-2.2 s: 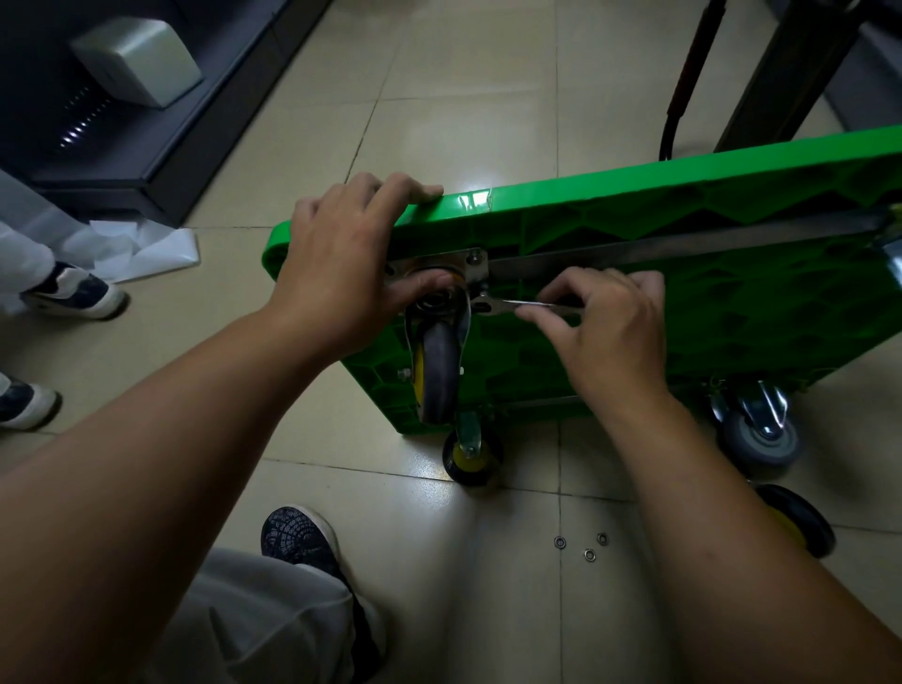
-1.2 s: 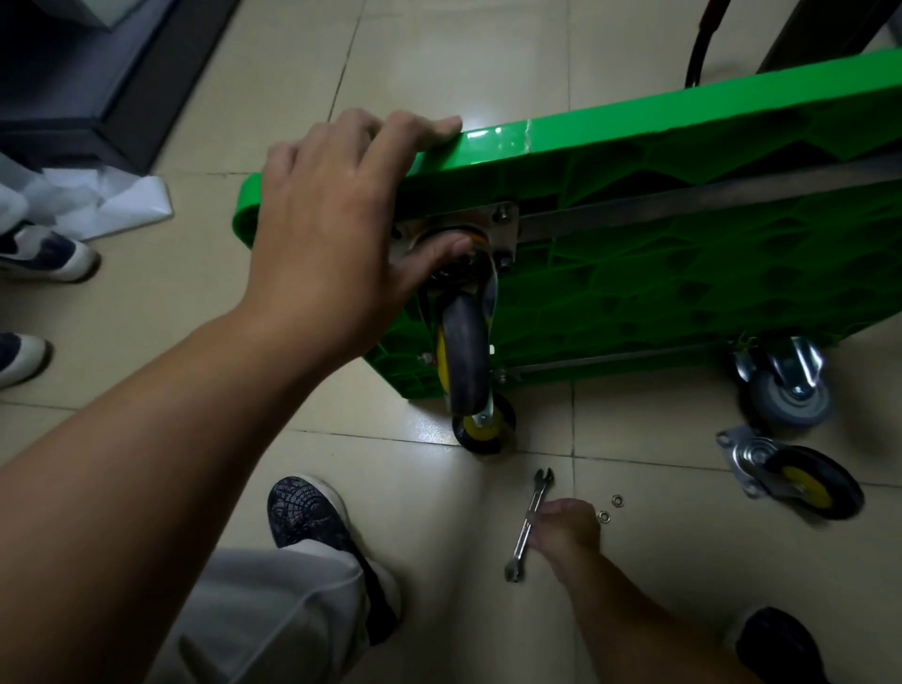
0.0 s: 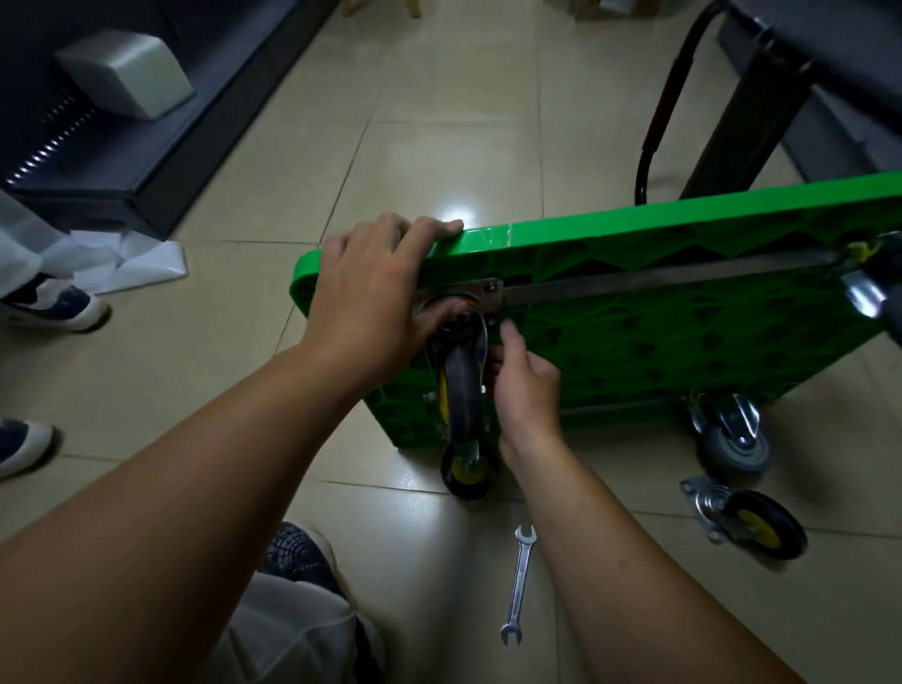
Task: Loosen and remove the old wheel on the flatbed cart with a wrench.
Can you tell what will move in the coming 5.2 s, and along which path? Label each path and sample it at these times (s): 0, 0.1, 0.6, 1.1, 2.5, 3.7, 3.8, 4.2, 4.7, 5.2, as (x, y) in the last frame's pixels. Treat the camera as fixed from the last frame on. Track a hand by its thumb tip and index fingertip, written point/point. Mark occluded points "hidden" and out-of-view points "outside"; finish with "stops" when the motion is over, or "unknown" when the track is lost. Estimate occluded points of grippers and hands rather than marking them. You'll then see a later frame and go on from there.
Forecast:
black and yellow swivel caster wheel: (461, 367) (463, 370) (458, 365) (459, 364) (456, 363) (456, 360) (456, 360) (459, 361) (455, 364) (496, 462)
small steel hex nut: (495, 320) (495, 323) (491, 322) (490, 316) (505, 356) (568, 571) stops
right hand: (501, 321)/(480, 369) (494, 328)/(470, 368) (482, 329)/(487, 338) (486, 321)/(500, 323) (499, 362)/(507, 372) (554, 566)/(578, 589) (553, 567)/(580, 588) (561, 560)/(579, 585) (427, 322)/(443, 342) (496, 431)/(513, 481)

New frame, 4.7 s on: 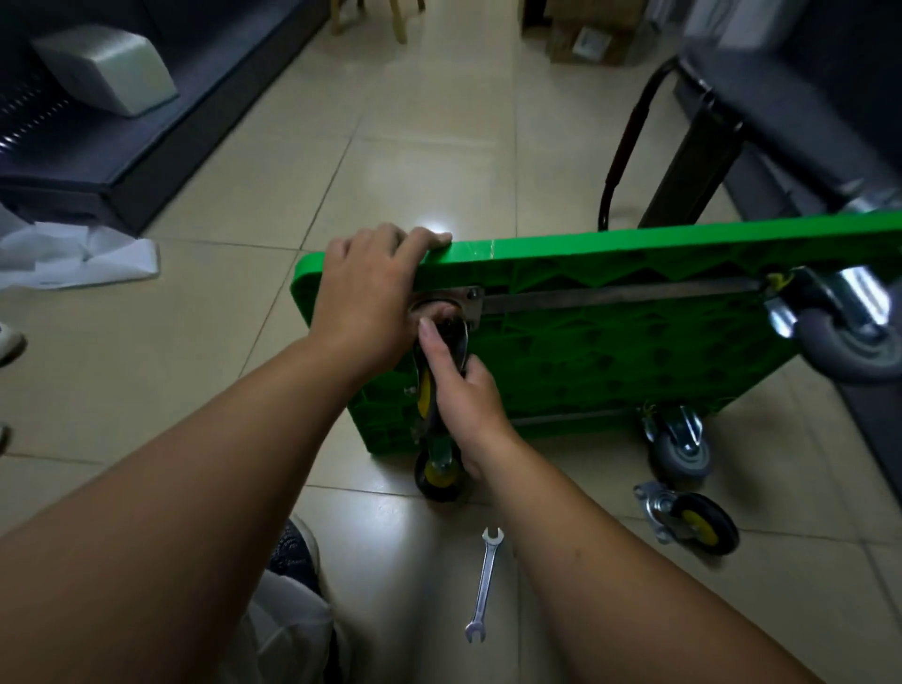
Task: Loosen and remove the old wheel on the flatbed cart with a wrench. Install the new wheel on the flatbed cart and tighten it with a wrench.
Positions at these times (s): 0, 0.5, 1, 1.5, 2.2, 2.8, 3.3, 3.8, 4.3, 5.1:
black and yellow swivel caster wheel: (440, 364) (475, 451) (733, 545) (802, 626) (772, 611) stops
black and yellow swivel caster wheel: (688, 518) (688, 518) (688, 518) (688, 518) (688, 518) (655, 520) (659, 408) (507, 367) (490, 378) (450, 384)
left hand: (450, 302)/(437, 232) (461, 301)/(445, 231) (685, 417)/(701, 354) (678, 529)/(686, 496) (642, 533)/(650, 508) (596, 481)/(599, 450) (563, 413)/(551, 361) (440, 343)/(437, 320) (417, 329)/(406, 330) (411, 316)/(396, 260)
right hand: (418, 323)/(427, 346) (476, 423)/(489, 470) (714, 512)/(718, 544) (801, 592)/(790, 628) (698, 521)/(722, 480) (653, 529)/(673, 516) (661, 426)/(688, 401) (525, 422)/(531, 338) (470, 401)/(508, 377) (428, 373)/(430, 376)

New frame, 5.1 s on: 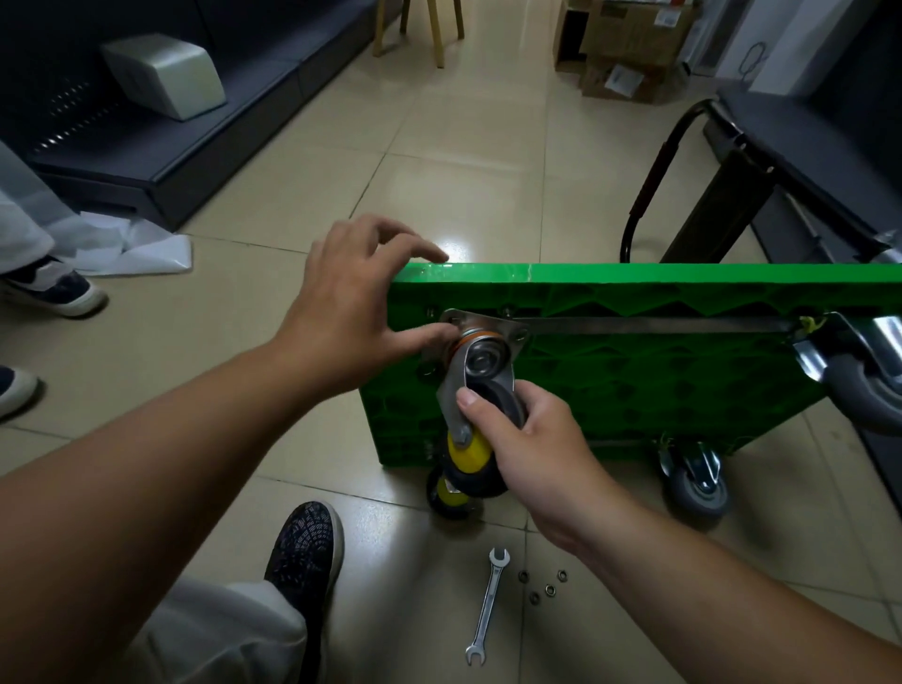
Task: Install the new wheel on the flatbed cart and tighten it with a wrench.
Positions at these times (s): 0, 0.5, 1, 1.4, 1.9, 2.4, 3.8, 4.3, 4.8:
black and yellow swivel caster wheel: (481, 401) (467, 387) (458, 368) (462, 368) (466, 359) (469, 357) (585, 357) (593, 365) (616, 376)
green flatbed cart with black handle: (609, 353) (609, 353) (609, 353) (609, 353) (609, 353) (614, 351) (593, 285) (573, 291) (587, 293)
left hand: (449, 332)/(438, 277) (430, 338)/(404, 279) (430, 312)/(406, 256) (431, 313)/(404, 260) (434, 306)/(407, 264) (431, 312)/(394, 282) (589, 370)/(516, 373) (581, 340)/(569, 250) (585, 328)/(604, 230)
right hand: (461, 389)/(460, 392) (446, 377)/(455, 380) (442, 358)/(450, 370) (445, 358)/(458, 365) (443, 356)/(464, 360) (440, 366)/(541, 316) (557, 399)/(557, 309) (569, 390)/(581, 313) (557, 577)/(587, 545)

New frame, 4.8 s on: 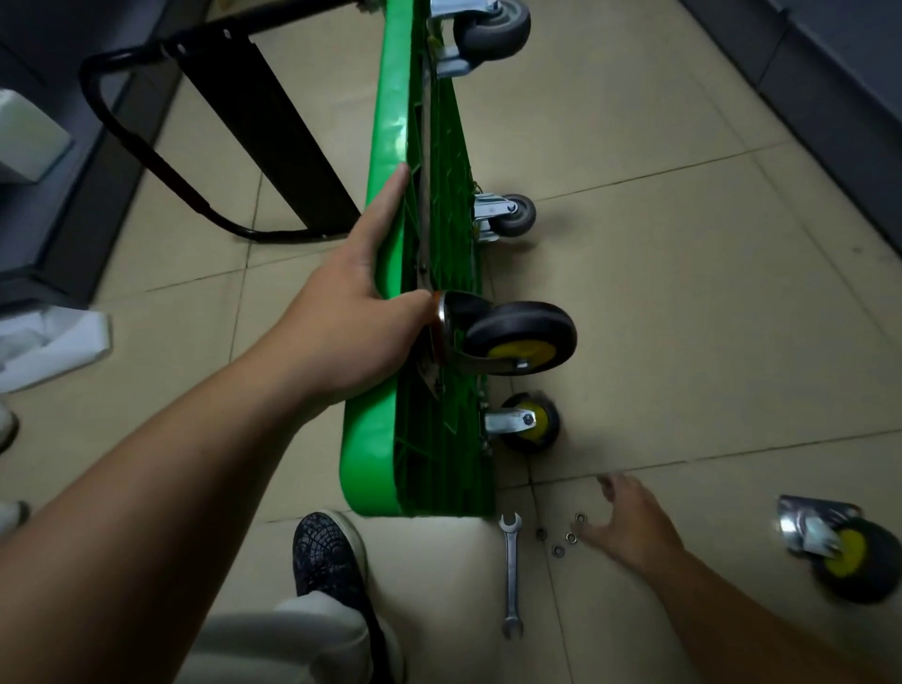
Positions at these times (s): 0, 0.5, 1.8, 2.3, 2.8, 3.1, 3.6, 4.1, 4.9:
black and yellow swivel caster wheel: (505, 336) (507, 334) (486, 337) (514, 323) (519, 314) stops
small steel hex nut: (571, 539) (569, 538) (481, 333) (442, 358) (441, 352) (445, 351) (442, 355) (444, 351) (439, 345)
left hand: (436, 292)/(406, 145) (428, 295)/(406, 155) (437, 288)/(409, 156) (428, 286)/(404, 164) (433, 281)/(409, 155) stops
right hand: (566, 531)/(593, 482) (571, 556)/(560, 525) (484, 358)/(484, 329) (456, 374)/(446, 347) (448, 368)/(443, 338) (453, 365)/(443, 346) (446, 383)/(441, 350) (446, 363)/(442, 356) (451, 363)/(449, 350)

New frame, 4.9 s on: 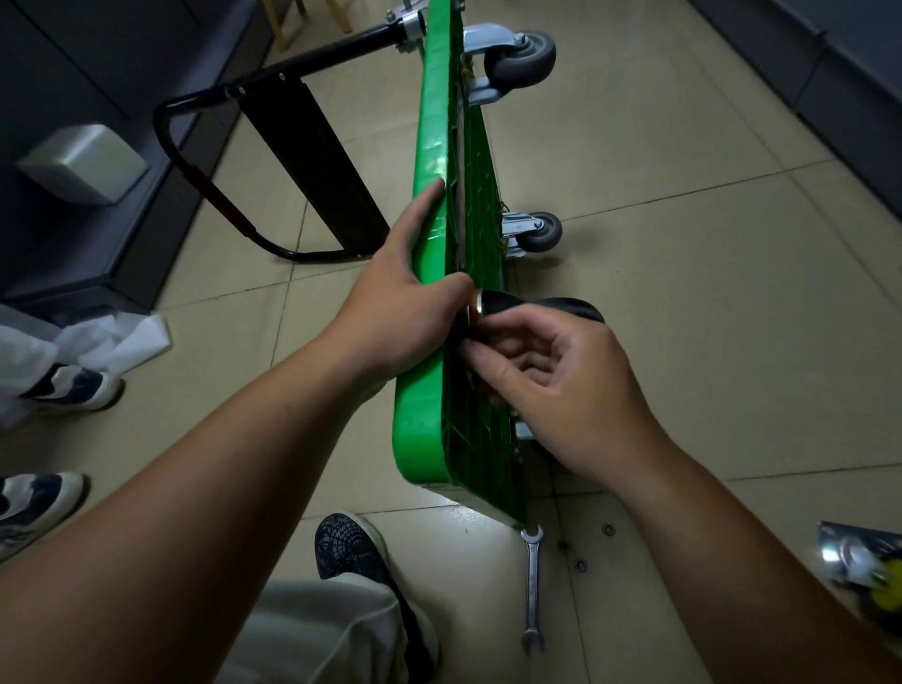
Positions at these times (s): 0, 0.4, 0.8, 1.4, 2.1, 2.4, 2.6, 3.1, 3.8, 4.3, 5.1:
silver open-end wrench: (533, 588) (533, 588) (533, 588) (529, 579) (559, 530) (674, 484) (788, 527) (537, 578) (501, 591) outside (504, 578)
black and yellow swivel caster wheel: (538, 312) (530, 327) (532, 336) (530, 333) (530, 332) (531, 345) (541, 397) (555, 444) (566, 448) (561, 460) (567, 446)
small steel hex nut: (464, 338) (462, 348) (462, 348) (462, 348) (462, 348) (462, 348) (462, 348) (462, 348) (462, 348) (489, 479) (486, 465)
left hand: (463, 281)/(446, 171) (467, 279)/(445, 171) (456, 286)/(436, 177) (443, 292)/(428, 184) (449, 278)/(430, 170) (459, 286)/(425, 171) (451, 334)/(418, 216) (466, 371)/(439, 257) (475, 373)/(452, 240) (491, 398)/(453, 237) (484, 378)/(454, 239)
right hand: (473, 355)/(472, 344) (569, 319)/(545, 360) (546, 578)/(554, 581) (520, 556)/(539, 554) (555, 535)/(560, 524) (641, 466)/(650, 457) (671, 441)/(677, 423) (527, 517)/(518, 516) (494, 521)/(494, 543) (517, 532)/(520, 633) (508, 531)/(504, 548)

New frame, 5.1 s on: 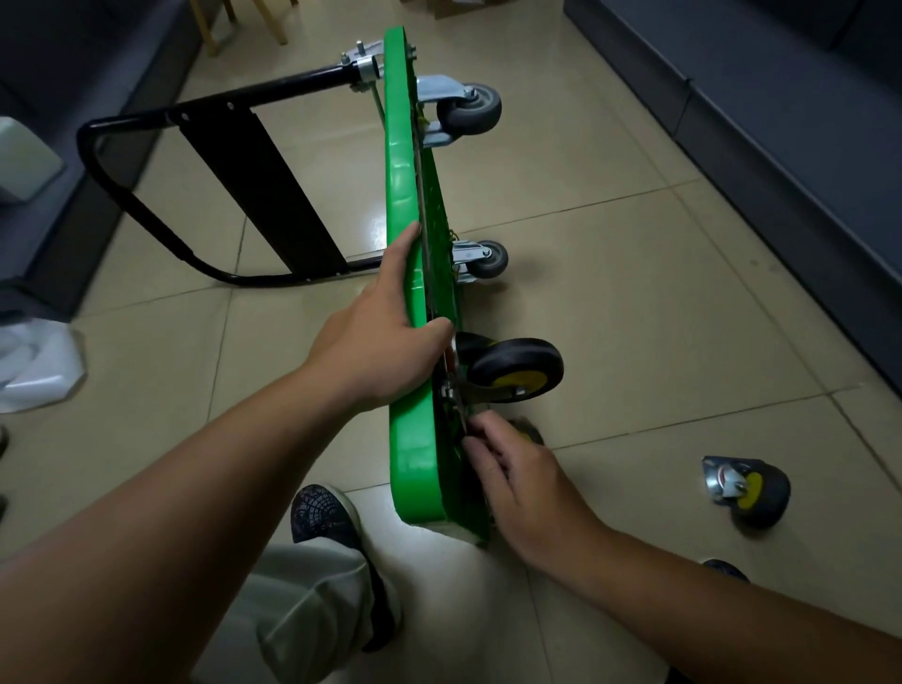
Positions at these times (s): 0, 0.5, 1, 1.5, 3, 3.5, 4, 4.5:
silver open-end wrench: (468, 430) (469, 496) (526, 484) (473, 442) (493, 431) (486, 431) (468, 434) (487, 488)
right hand: (466, 440)/(464, 453) (447, 434)/(461, 475) (493, 428)/(501, 464) (472, 447)/(457, 425) (484, 443)/(485, 408) (471, 435)/(460, 418) (460, 443)/(456, 415) (451, 425)/(468, 473)

